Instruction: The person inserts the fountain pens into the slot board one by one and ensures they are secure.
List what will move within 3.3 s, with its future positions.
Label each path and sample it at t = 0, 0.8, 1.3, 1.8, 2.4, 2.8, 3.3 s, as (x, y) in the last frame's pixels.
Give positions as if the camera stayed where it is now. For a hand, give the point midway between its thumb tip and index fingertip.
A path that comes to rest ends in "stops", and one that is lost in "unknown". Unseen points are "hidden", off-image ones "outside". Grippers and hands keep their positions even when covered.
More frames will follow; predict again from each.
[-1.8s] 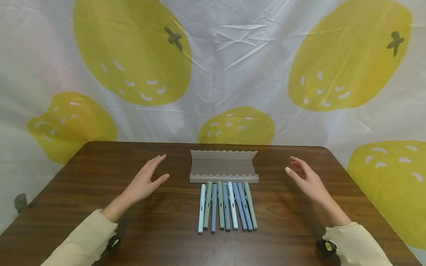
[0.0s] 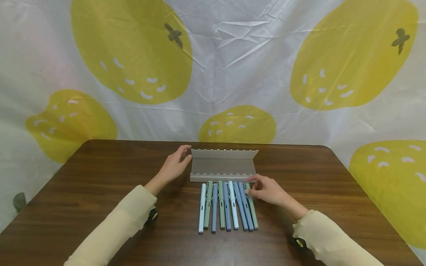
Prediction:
sage green fountain pen: (252, 205) (260, 206) (261, 207) (260, 195) (258, 179) (258, 167) (257, 155)
right hand: (247, 183) (248, 186) (249, 186) (252, 173) (255, 158) (256, 149) (257, 138)

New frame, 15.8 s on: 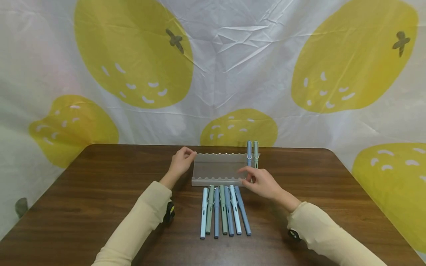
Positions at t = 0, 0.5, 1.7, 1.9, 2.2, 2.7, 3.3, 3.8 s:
slate blue fountain pen: (243, 211) (243, 211) (250, 212) (250, 212) (251, 212) (248, 198) (246, 182) (247, 168)
right hand: (240, 174) (238, 182) (239, 190) (239, 190) (239, 189) (240, 175) (242, 160) (244, 149)

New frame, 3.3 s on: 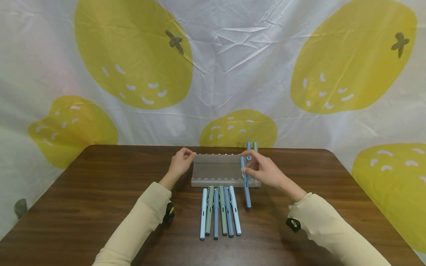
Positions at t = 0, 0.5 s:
slate blue fountain pen: (246, 183) (246, 168)
right hand: (242, 161) (244, 150)

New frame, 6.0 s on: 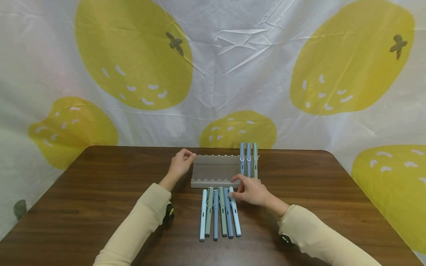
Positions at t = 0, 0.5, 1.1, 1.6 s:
pale blue fountain pen: (235, 211) (240, 212) (247, 211) (247, 209)

